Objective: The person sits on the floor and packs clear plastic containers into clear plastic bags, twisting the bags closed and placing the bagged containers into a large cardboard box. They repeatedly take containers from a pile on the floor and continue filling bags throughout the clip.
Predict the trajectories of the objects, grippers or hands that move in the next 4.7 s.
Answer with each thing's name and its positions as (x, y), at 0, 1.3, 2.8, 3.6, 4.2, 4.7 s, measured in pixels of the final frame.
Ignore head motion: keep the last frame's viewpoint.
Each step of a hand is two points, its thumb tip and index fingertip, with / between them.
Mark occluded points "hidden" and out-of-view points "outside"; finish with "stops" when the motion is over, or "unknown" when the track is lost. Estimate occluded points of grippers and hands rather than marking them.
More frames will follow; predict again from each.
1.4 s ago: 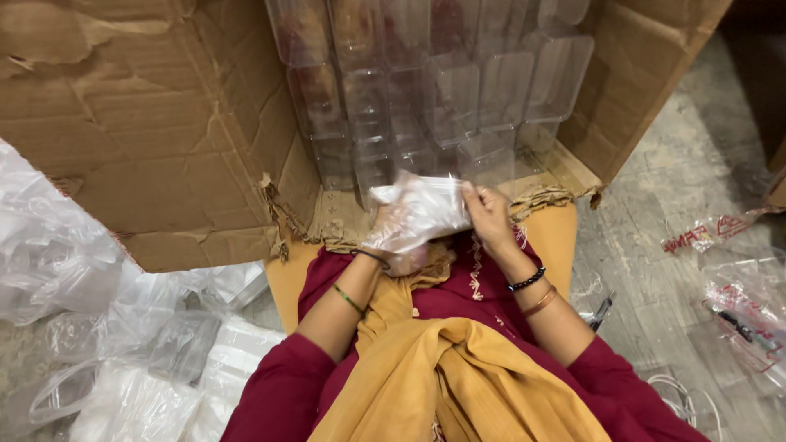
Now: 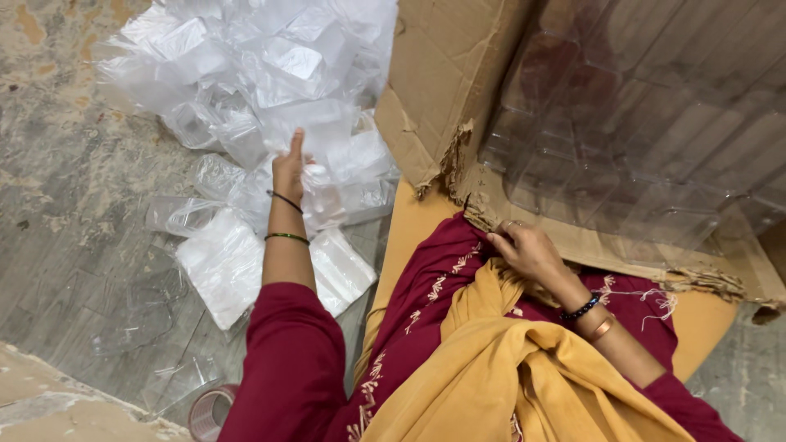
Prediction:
bunch of clear plastic bags: (313, 196) (516, 235) (457, 277) (378, 196) (483, 213) (511, 221)
clear plastic container: (307, 133) (366, 164) (366, 164) hidden hidden hidden
clear plastic container: (673, 227) (673, 227) (545, 288) (360, 142) stops
left hand: (301, 113)/(297, 137) (542, 209)/(524, 226) (504, 247)/(508, 264) (370, 148)/(380, 148) (523, 201)/(505, 209) (551, 205)/(524, 223)
right hand: (492, 237)/(499, 235) (573, 218)/(562, 225) (535, 212)/(522, 222) (487, 207)/(488, 196) (552, 199)/(547, 192) (574, 218)/(569, 220)

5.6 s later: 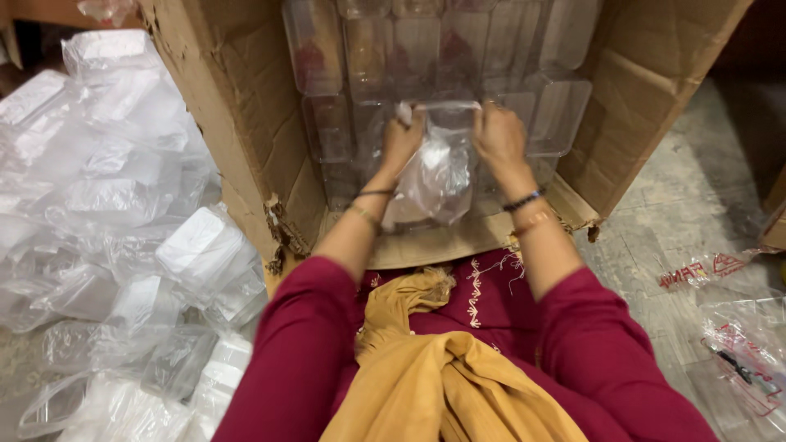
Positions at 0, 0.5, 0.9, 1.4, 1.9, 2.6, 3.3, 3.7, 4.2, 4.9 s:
bunch of clear plastic bags: (424, 166) (419, 242) (400, 262) (341, 317) (209, 370) (308, 288) (375, 250) (390, 261) (397, 288) (392, 270)
clear plastic container: (442, 172) (441, 213) (427, 223) (382, 300) (214, 299) (234, 297) stops
clear plastic container: hidden hidden hidden (381, 205) (387, 204) (432, 216) (436, 204) (436, 204) (436, 204) (416, 247)
left hand: (426, 95)/(426, 93) (429, 195)/(430, 182) (397, 215)/(409, 213) (360, 272)/(385, 273) (184, 294)/(197, 317) (287, 236)/(304, 230) (395, 232)/(384, 233) (402, 232)/(402, 246) (390, 250)/(402, 255) (392, 211)/(400, 213)
right hand: (470, 104)/(479, 106) (475, 189)/(471, 203) (450, 207)/(445, 212) (400, 241)/(400, 244) (378, 209)/(384, 175) (433, 221)/(441, 177) (418, 221)/(417, 233) (426, 223)/(428, 232) (448, 234)/(446, 241) (436, 220)/(424, 215)

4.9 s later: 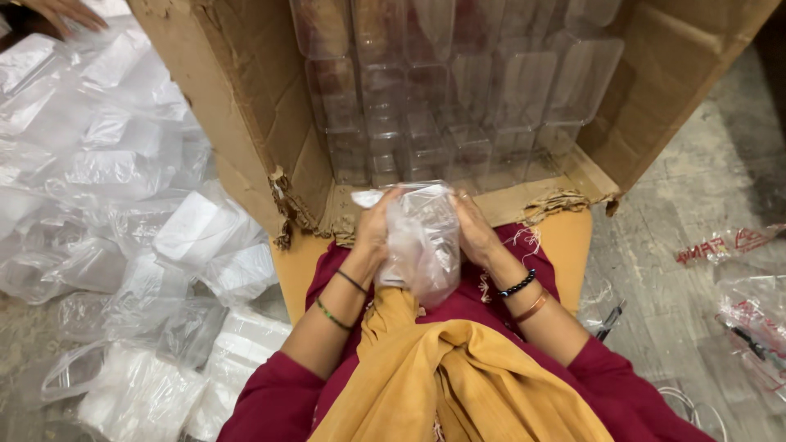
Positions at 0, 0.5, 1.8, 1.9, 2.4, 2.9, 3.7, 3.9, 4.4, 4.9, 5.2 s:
bunch of clear plastic bags: (399, 246) (301, 327) (390, 216) (395, 225) (403, 230) (406, 240) (432, 250) (406, 246) (260, 361) (230, 283) (322, 227)
clear plastic container: (425, 223) (346, 287) (217, 282) (217, 282) hidden hidden hidden hidden hidden hidden hidden
clear plastic container: hidden (464, 175) (464, 175) (464, 175) (464, 175) (464, 175) (453, 210) (424, 233) (226, 358) (174, 243) hidden
clear plastic container: hidden hidden hidden hidden hidden hidden (460, 160) (460, 160) (454, 180) (438, 187) (427, 174)
left hand: (400, 185)/(408, 186) (318, 278)/(348, 269) (392, 181)/(390, 171) (395, 191)/(393, 185) (408, 194)/(402, 212) (417, 208)/(413, 227) (429, 177)/(438, 178) (417, 193)/(425, 195) (219, 312)/(217, 310) (214, 247)/(214, 249) (340, 191)/(341, 177)
right hand: (445, 194)/(433, 189) (361, 236)/(371, 232) (406, 200)/(400, 189) (417, 189)/(410, 189) (440, 196)/(430, 199) (442, 203)/(439, 210) (479, 183)/(466, 186) (459, 190)/(459, 202) (433, 166)/(455, 137) (411, 178)/(442, 135) (371, 218)/(369, 190)

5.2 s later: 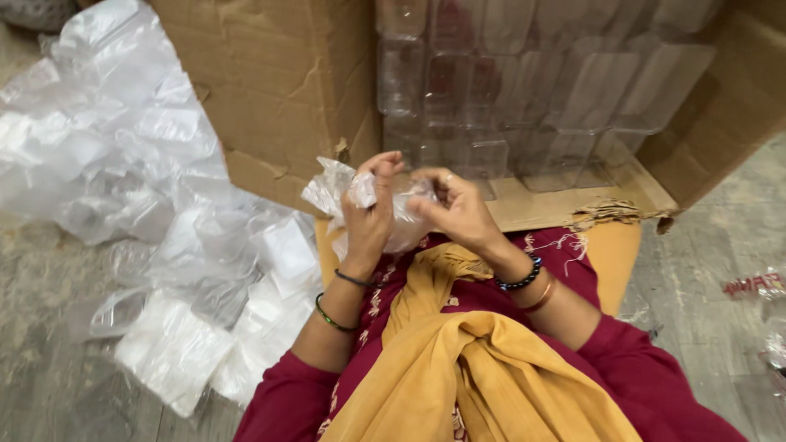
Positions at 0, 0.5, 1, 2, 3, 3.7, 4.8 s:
bunch of clear plastic bags: (368, 206) (417, 225) (452, 209) (353, 326) (425, 184) (399, 221) (424, 220)
clear plastic container: (473, 169) (473, 169) (473, 169) (444, 249) hidden hidden hidden
clear plastic container: hidden hidden hidden hidden (649, 87) (468, 166) (461, 162)
left hand: (393, 172)/(394, 159) (427, 187)/(426, 204) (452, 145)/(456, 146) (382, 249)/(412, 271) (500, 125)/(491, 106) (440, 181)/(427, 179) (439, 185)/(436, 189)
right hand: (418, 204)/(418, 176) (463, 182)/(457, 191) (506, 139)/(507, 139) (414, 252)/(413, 229) (639, 88)/(690, 67) (483, 187)/(508, 164) (487, 183)/(478, 180)

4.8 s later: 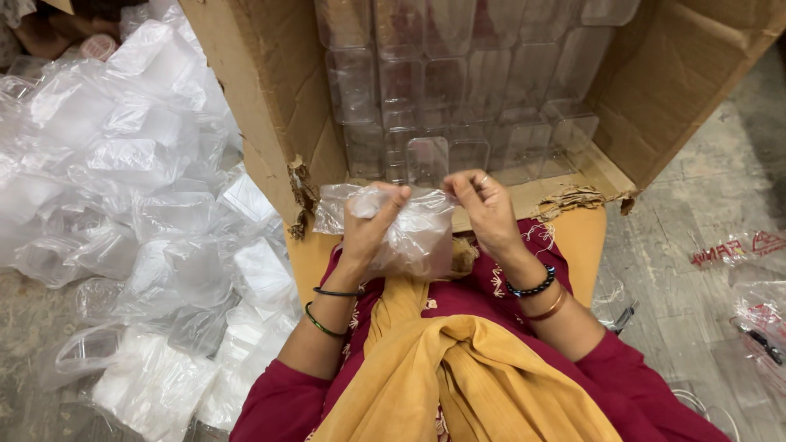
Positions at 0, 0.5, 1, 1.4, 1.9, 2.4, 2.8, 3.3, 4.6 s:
bunch of clear plastic bags: (395, 227) (393, 234) (399, 239) (406, 208) (394, 231) (375, 283) (247, 288) (313, 227) (410, 234)
clear plastic container: (427, 163) (427, 163) (427, 163) (427, 163) (414, 203) (419, 252) (225, 217) hidden hidden
left hand: (406, 191)/(404, 195) (416, 195)/(411, 195) (410, 204)/(414, 221) (401, 140)/(401, 142) (394, 160)/(422, 165) (386, 216)/(411, 229) (202, 215)/(217, 227) (266, 194)/(285, 169) (416, 197)/(414, 199)
right hand: (454, 183)/(446, 181) (440, 194)/(437, 195) (448, 196)/(448, 207) (445, 154)/(448, 142) (428, 176)/(430, 175) (427, 182)/(432, 197) (386, 216)/(399, 218) (346, 230)/(340, 200) (436, 190)/(438, 196)

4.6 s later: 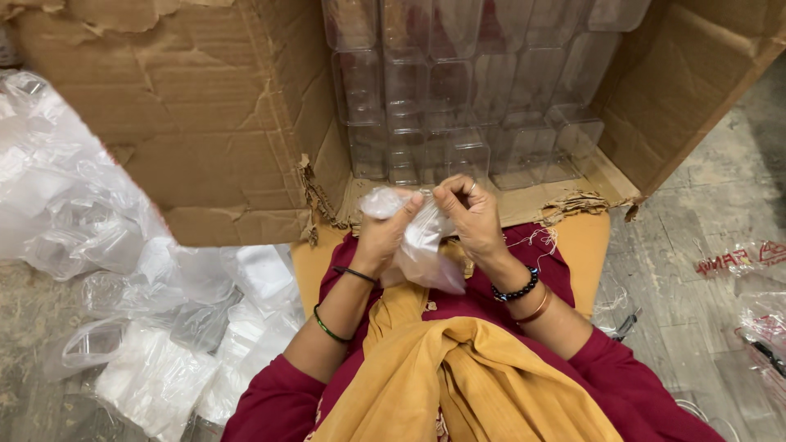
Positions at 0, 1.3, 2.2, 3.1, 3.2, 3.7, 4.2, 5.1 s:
bunch of clear plastic bags: (411, 236) (435, 241) (190, 339) (385, 204) (389, 189) (403, 208) (407, 219) (409, 238)
clear plastic container: (467, 160) (458, 201) (215, 284) (233, 254) stops
clear plastic container: (522, 153) (522, 153) (529, 150) (453, 161) stops
left hand: (419, 199)/(416, 200) (441, 149)/(453, 158) (183, 274)/(183, 298) (390, 162)/(403, 146) (414, 173)/(409, 152) (428, 182)/(421, 179) (424, 186)/(424, 190) (408, 190)/(421, 187)
right hand: (439, 192)/(440, 198) (484, 153)/(472, 165) (502, 150)/(537, 122) (427, 192)/(427, 169) (434, 177)/(435, 168) (452, 180)/(450, 180) (457, 188)/(453, 193) (468, 204)/(463, 192)

